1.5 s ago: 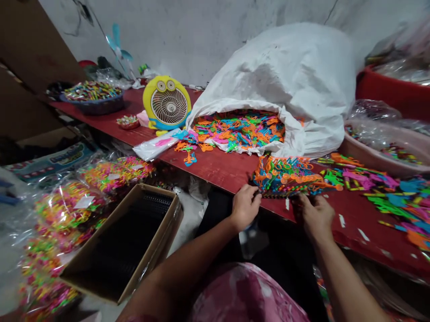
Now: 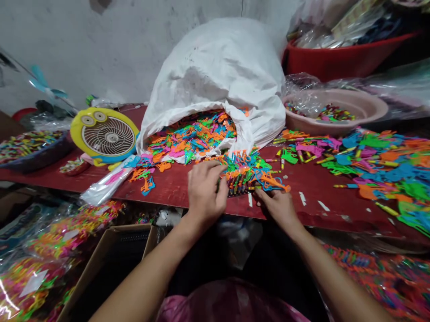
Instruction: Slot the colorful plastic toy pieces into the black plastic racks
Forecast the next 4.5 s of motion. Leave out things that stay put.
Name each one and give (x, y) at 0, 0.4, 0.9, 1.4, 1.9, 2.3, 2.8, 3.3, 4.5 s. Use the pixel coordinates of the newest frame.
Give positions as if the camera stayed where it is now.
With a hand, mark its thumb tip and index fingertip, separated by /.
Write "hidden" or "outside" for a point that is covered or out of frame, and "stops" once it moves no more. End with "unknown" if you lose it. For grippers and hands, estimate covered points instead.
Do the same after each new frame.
black rack with colorful toy pieces: (232, 175) (230, 172) (226, 170) (226, 170) (223, 170) (223, 170) (221, 171) (214, 174) (211, 177)
blue and orange toy piece: (271, 182) (261, 177) (258, 170) (258, 172) (259, 170) (255, 170) (253, 171) (258, 189) (258, 189)
left hand: (224, 179)/(226, 170) (240, 174)/(242, 168) (258, 183)/(252, 176) (248, 171)/(244, 173) (246, 170)/(247, 168) (246, 169)/(247, 167) (244, 174)/(245, 167) (230, 181)/(235, 176) (221, 198)/(221, 205)
right hand: (257, 189)/(258, 200) (249, 190)/(251, 196) (246, 190)/(244, 193) (241, 189)/(241, 189) (245, 187)/(242, 189) (241, 186)/(243, 190) (240, 187)/(239, 188) (236, 200)/(230, 200) (233, 211)/(225, 206)

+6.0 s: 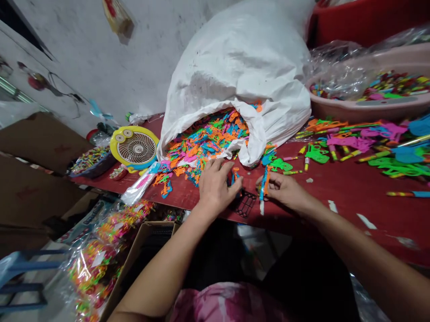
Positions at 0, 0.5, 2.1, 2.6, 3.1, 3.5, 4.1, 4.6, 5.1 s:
black rack with colorful toy pieces: (223, 186) (220, 188) (213, 182) (211, 186) (218, 184) (222, 183) (250, 170) (250, 172) (251, 174)
blue and orange toy piece: (265, 185) (249, 182) hidden (232, 191) (235, 190) hidden hidden hidden hidden
green toy piece: (315, 155) (315, 155) (315, 155) (315, 155) (315, 155) (315, 155) (317, 150) (315, 179) (313, 180)
left hand: (242, 177)/(237, 165) (232, 183)/(235, 172) (235, 188)/(236, 180) (234, 189)/(235, 180) (236, 189)/(237, 180) (238, 182)/(238, 174) (270, 163)/(260, 148) (262, 172)/(253, 158) (278, 178)/(260, 158)
right hand: (260, 190)/(260, 186) (242, 191)/(242, 186) unknown

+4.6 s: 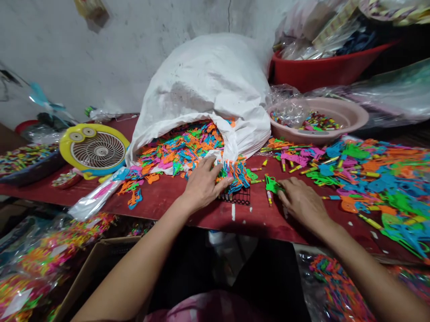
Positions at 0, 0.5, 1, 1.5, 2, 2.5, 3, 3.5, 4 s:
black rack with colorful toy pieces: (223, 181) (224, 183) (222, 186) (219, 188) (221, 186) (220, 187) (216, 185) (220, 186) (218, 183)
green toy piece: (272, 186) (271, 187) (275, 190) (257, 192) (253, 187) hidden hidden hidden hidden
orange and blue toy piece: (346, 202) (346, 202) (346, 202) (346, 202) (346, 202) (346, 202) (346, 202) (336, 202) (305, 200)
left hand: (233, 180)/(226, 168) (245, 186)/(231, 168) (250, 191)/(241, 171) (243, 195)/(241, 173) (258, 197)/(256, 182) (253, 187)/(251, 186) (246, 182)/(245, 186) (252, 187)/(248, 168) (235, 193)/(240, 172)
right hand: (279, 192)/(277, 190) (283, 200)/(282, 200) (264, 202)/(272, 210) (247, 201)/(255, 213) (246, 200)/(245, 199) (247, 201)/(245, 203) (242, 198)/(241, 198) (327, 206)/(320, 200) (311, 202)/(302, 201)

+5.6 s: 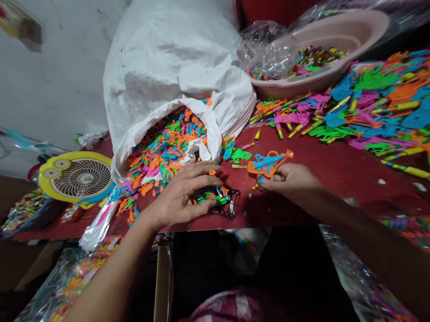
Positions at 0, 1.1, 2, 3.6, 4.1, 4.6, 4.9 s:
orange and blue toy piece: (267, 165) hidden (241, 173) (221, 183) (224, 189) (225, 193) (220, 194)
left hand: (216, 202)/(225, 186) (215, 203)/(225, 186) (214, 202)/(221, 177) (215, 204)/(219, 170) (223, 177)/(227, 177) (222, 180)/(224, 182) (220, 179)/(224, 170)

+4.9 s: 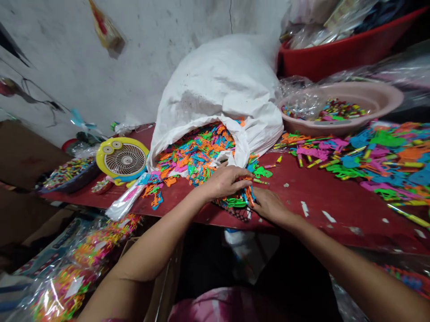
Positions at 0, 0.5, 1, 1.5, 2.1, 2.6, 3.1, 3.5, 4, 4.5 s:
green and blue toy piece: hidden (426, 217) (427, 210) (370, 206) (264, 202) (273, 206) (282, 192) (273, 194) (263, 191) hidden
left hand: (252, 185)/(254, 179) (240, 179)/(240, 175) (246, 168)/(243, 167) (256, 177)/(257, 173) (265, 225)/(269, 235) (265, 228)/(272, 240) (241, 193)/(237, 182) (252, 194)/(242, 190) (265, 199)/(263, 182) (260, 191)/(260, 188)
right hand: (248, 201)/(246, 198) (409, 221)/(408, 213) (416, 216)/(408, 217) (366, 214)/(357, 205) (277, 224)/(272, 217) (268, 224)/(268, 221) (262, 205)/(268, 203) (257, 203)/(260, 205) stops

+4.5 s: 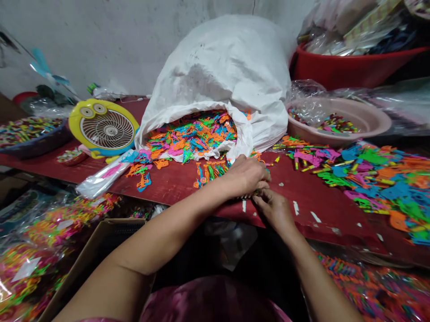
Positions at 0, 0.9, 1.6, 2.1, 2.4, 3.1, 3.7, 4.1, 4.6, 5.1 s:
black rack with colorful toy pieces: (230, 177) (230, 176) (219, 179) (214, 182) (213, 181) (213, 182) (213, 180) (212, 180) (213, 177) (211, 170)
left hand: (266, 185)/(265, 183) (264, 182)/(269, 180) (241, 189)/(247, 190) (230, 211)/(228, 211) (229, 206)/(224, 211) (229, 206)/(225, 215) (227, 206)/(225, 212) (223, 213)/(223, 210) (227, 199)/(224, 205) (228, 189)/(223, 199)
right hand: (254, 195)/(255, 200) (256, 195)/(252, 196) (248, 208)/(242, 203) (237, 211)/(234, 214) (235, 212)/(234, 217) (235, 212)/(234, 219) (235, 213)/(234, 220) (288, 227)/(281, 216) (316, 222)/(311, 214) (318, 221)/(312, 217)

